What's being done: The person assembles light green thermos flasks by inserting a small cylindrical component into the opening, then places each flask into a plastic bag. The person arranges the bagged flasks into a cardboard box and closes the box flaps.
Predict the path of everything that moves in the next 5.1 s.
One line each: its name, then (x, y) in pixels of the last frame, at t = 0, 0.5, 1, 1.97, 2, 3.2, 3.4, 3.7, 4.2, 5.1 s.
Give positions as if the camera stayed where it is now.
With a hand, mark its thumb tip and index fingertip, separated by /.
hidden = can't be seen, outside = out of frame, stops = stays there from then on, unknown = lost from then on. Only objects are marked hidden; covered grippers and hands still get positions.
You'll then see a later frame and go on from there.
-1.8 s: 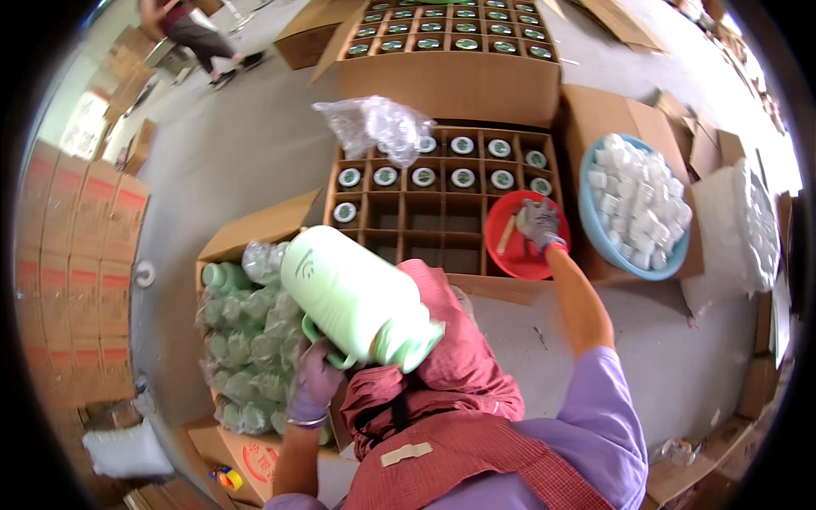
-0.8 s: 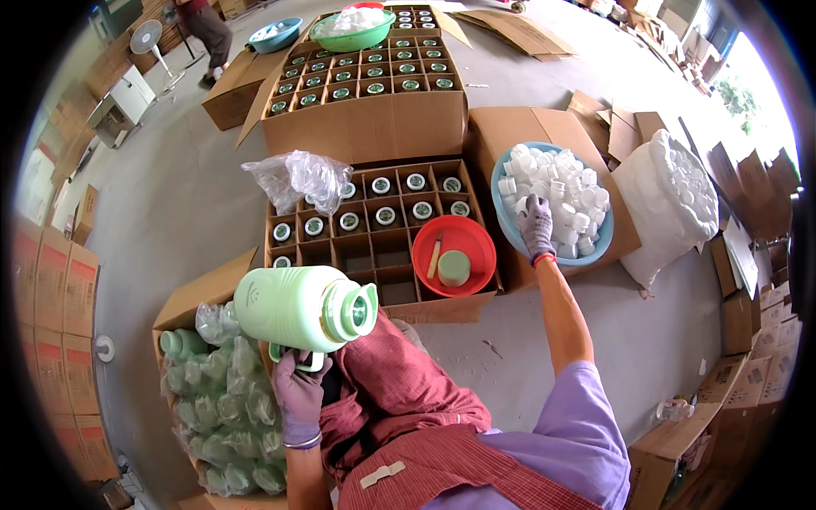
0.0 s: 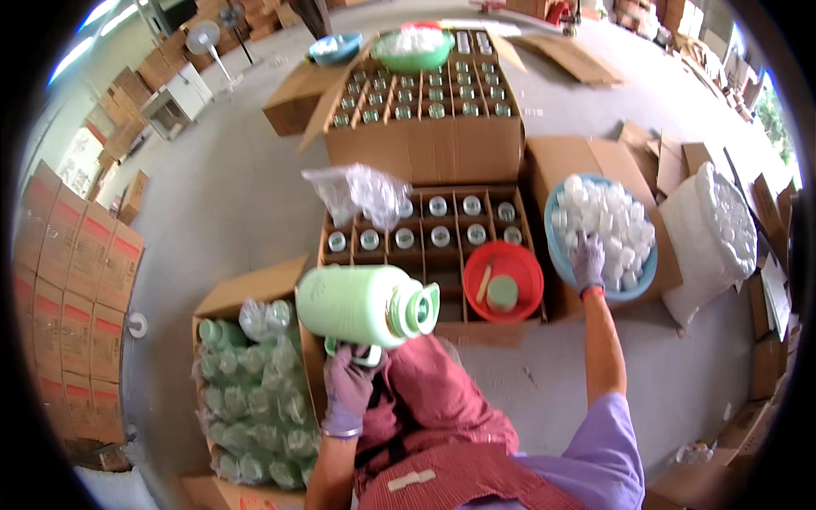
light green thermos flask: (363, 305) (364, 303) (354, 303) (333, 294) (333, 293) (398, 405) stops
light green cup lid: (502, 292) (502, 292) (502, 292) (501, 293) (501, 293) (373, 360) stops
white cylindrical stopper: hidden (455, 298) (427, 297) (403, 298) (403, 297) hidden hidden hidden hidden hidden
clear plastic bag: (342, 191) (342, 191) (342, 191) (342, 191) (342, 191) (342, 191) (343, 190) (363, 188) (430, 217) (364, 298)
clear plastic bag: (380, 199) (380, 199) (380, 199) (380, 199) (380, 199) (380, 199) (381, 191) (399, 190) (478, 241) (440, 249)
left hand: (343, 347)/(352, 334) (352, 344)/(365, 337) (381, 360)/(367, 348) (328, 334)/(333, 321) (327, 334)/(333, 322) (365, 436)/(371, 421) (319, 403)/(314, 383) (319, 325)/(315, 312) (407, 247)/(369, 201) (326, 275)/(323, 255)
right hand: (574, 251)/(579, 236) (473, 307)/(472, 273) (399, 319)/(435, 268) (490, 305)/(506, 275) (493, 307)/(505, 277) (358, 359)/(372, 335) (359, 248)/(363, 233) (404, 189)/(405, 187) (453, 199)/(440, 188) (390, 271)/(381, 240)

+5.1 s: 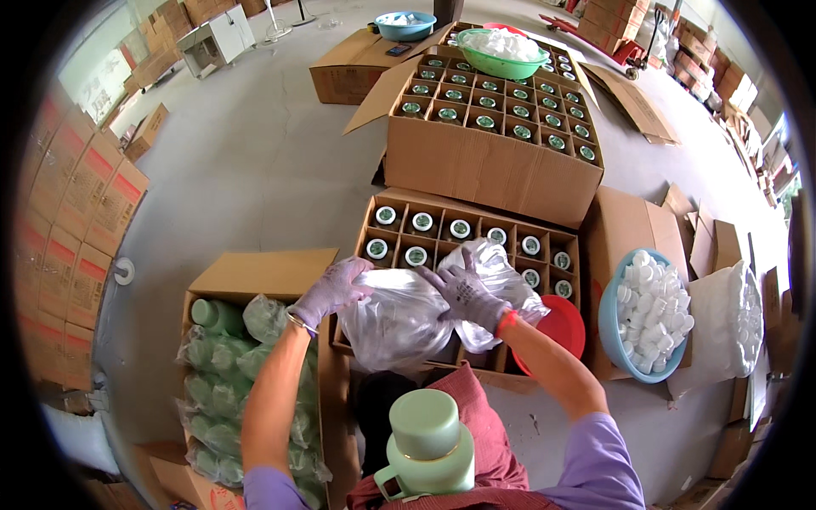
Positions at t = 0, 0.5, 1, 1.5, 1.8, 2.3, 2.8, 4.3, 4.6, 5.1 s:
light green thermos flask: (431, 462) (431, 462) (431, 462) (431, 462) (431, 462) (431, 462) (431, 462) (230, 316) (243, 313) (255, 319)
light green cup lid: (425, 422) (425, 422) (425, 422) (425, 422) (425, 422) (425, 422) (425, 422) (207, 313) hidden hidden
clear plastic bag: (393, 319) (379, 314) (373, 324) (343, 305) (361, 295) (374, 308) (419, 398) (229, 314) (242, 312) (253, 318)
clear plastic bag: (495, 291) (492, 360) (500, 369) (535, 329) (512, 295) stops
left hand: (368, 297)/(367, 272) (396, 311)/(406, 297) (384, 319)/(389, 310) (322, 313)/(321, 302) (348, 285)/(351, 271) (374, 340)/(366, 314) (390, 453)/(383, 427) (251, 326)/(252, 331) (253, 325)/(254, 330) (237, 325)/(234, 328)
right hand: (441, 307)/(439, 271) (445, 335)/(449, 322) (459, 336)/(461, 330) (515, 288)/(515, 275) (420, 321)/(426, 258) (412, 322)/(409, 304) (472, 447)/(474, 436) (345, 412)/(331, 396) (336, 407)/(323, 392) (327, 406)/(315, 390)

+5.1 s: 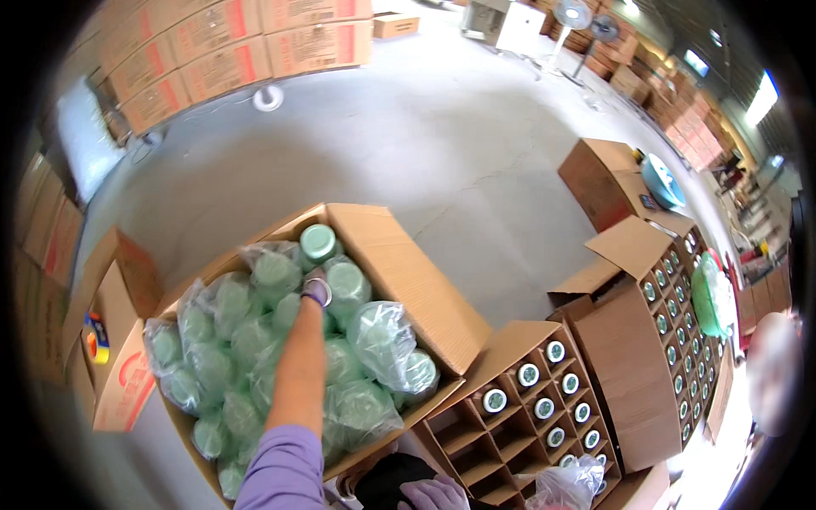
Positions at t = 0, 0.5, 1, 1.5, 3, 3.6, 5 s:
light green thermos flask: (319, 252) (327, 231) outside outside outside outside outside
light green cup lid: (318, 241) (332, 202) outside outside outside stops
left hand: (325, 273)/(318, 270) (291, 271)/(287, 250) outside outside outside outside outside
right hand: (401, 505)/(410, 489) (400, 505)/(428, 481) outside outside outside outside outside

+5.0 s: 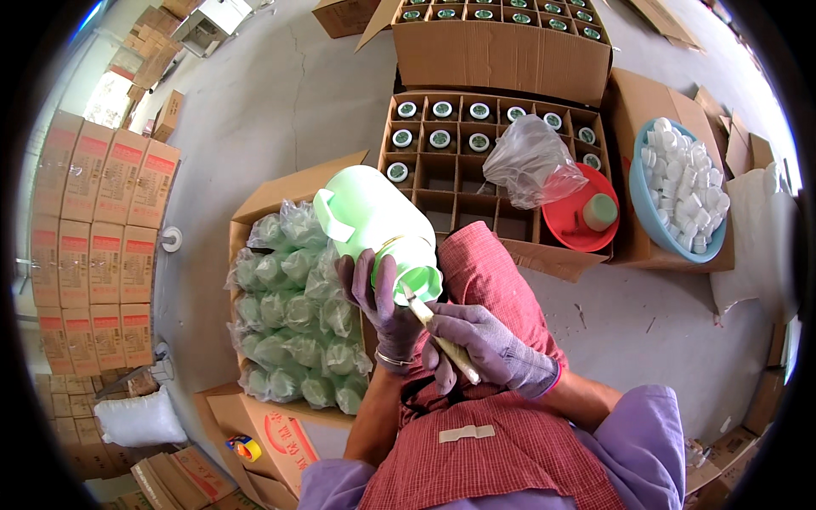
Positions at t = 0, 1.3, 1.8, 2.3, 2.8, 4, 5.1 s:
light green thermos flask: (380, 229) (449, 335) (446, 327) stops
round green flask base: hidden (426, 296) (439, 288) (394, 196) (378, 197) (459, 193) (454, 183)
silver glass flask liner: (396, 172) (396, 172) (396, 172) (396, 172) (396, 172) (396, 172) (420, 219)
left hand: (434, 284)/(389, 257) (379, 280)/(402, 262) (346, 297)/(367, 271) (381, 208)/(388, 201) (373, 217)/(374, 201) (377, 217)/(377, 203) (362, 196)/(387, 176)
right hand: (439, 321)/(423, 337) (439, 333)/(435, 308) (501, 281)/(497, 243) (412, 229)/(391, 189) (393, 212)/(383, 167) (433, 187)/(435, 177) (493, 248)/(460, 211)

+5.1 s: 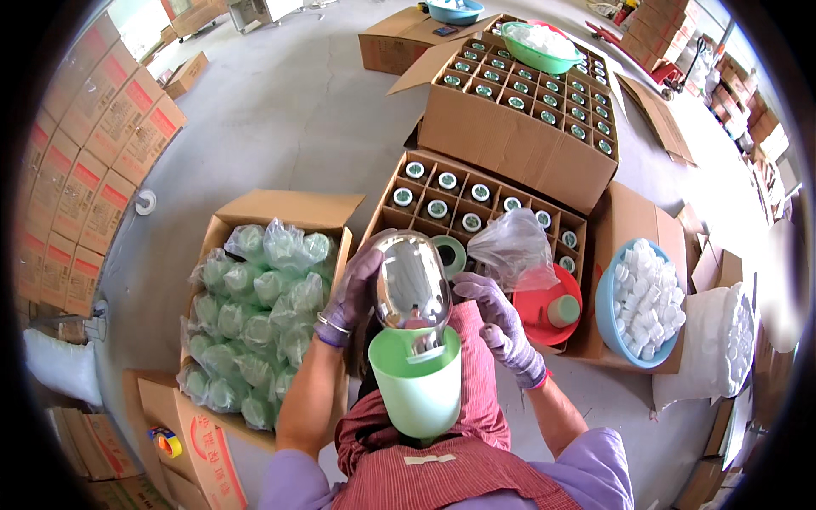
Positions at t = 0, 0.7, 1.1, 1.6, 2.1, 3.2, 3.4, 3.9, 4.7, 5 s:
light green thermos flask: (417, 382) (358, 392) (361, 399) (400, 361) (411, 379) (416, 400) (416, 404) (463, 405) (435, 378) (442, 351)
round green flask base: (446, 256) (446, 256) (446, 256) (446, 256) (434, 256) (412, 353) (410, 364) (511, 380) (491, 365) (503, 340)
silver glass flask liner: (412, 287) (383, 390) (381, 390) (382, 340) (407, 369) hidden hidden hidden hidden hidden
left hand: (371, 254)/(395, 240) (357, 413)/(349, 379) (399, 418)/(383, 363) (384, 341)/(377, 324) (400, 305)/(395, 290) (411, 380)/(419, 350) (411, 388)/(417, 357) (421, 379)/(431, 361) (388, 324)/(403, 317) (394, 306)/(406, 298)
right hand: (484, 338)/(458, 296) (397, 440)/(385, 353) (382, 430)/(386, 341) (448, 390)/(448, 371) (432, 265)/(423, 253) (416, 342)/(404, 324) (412, 355)/(399, 339) (503, 373)/(516, 372) (491, 395)/(492, 320) (513, 333)/(512, 283)

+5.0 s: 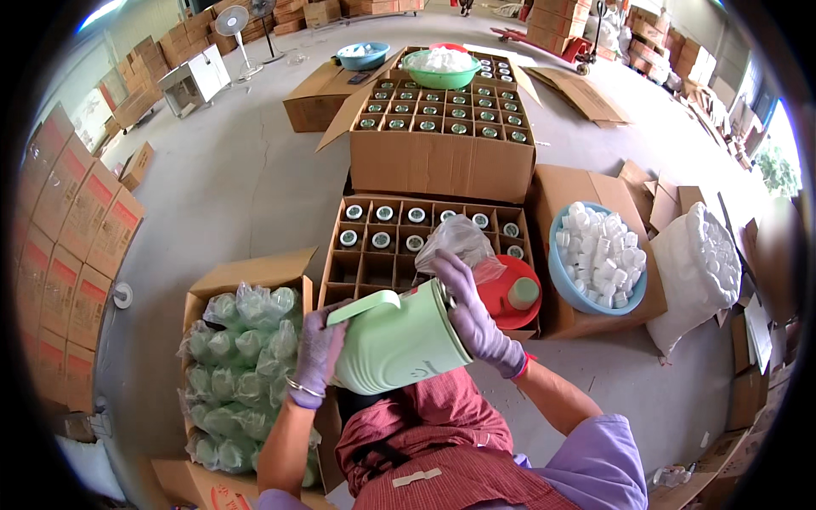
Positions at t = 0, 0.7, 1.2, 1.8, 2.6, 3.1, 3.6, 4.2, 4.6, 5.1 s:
light green thermos flask: (395, 339) (395, 339) (340, 361) (342, 362) (354, 373) (357, 349) (370, 397) (373, 310) (362, 311) (361, 294)
white cylindrical stopper: hidden hidden hidden hidden hidden hidden hidden (529, 287) (486, 292) (429, 298)
round green flask base: (451, 320) (444, 318) (366, 338) (366, 344) (375, 356) (392, 330) (363, 352) hidden hidden hidden
red tightening tool: (504, 308) (504, 308) (506, 304) (467, 307) (414, 371) (442, 309) (501, 304) stops
left hand: (350, 315)/(359, 308) (350, 315)/(362, 313) (279, 351)/(287, 345) (300, 345)/(308, 343) (322, 358)/(324, 348) (296, 339)/(301, 329) (323, 399)/(335, 380) (349, 354)/(359, 341) (351, 358)/(361, 343) (345, 336)/(352, 327)
right hand: (452, 306)/(438, 266) (441, 313)/(434, 285) (493, 316)/(497, 313) (455, 315)/(451, 308) (405, 361)/(397, 353) (426, 299)/(421, 312) (516, 283)/(522, 281) (525, 299)/(540, 282) (410, 331)/(429, 271) (505, 290)/(522, 265)

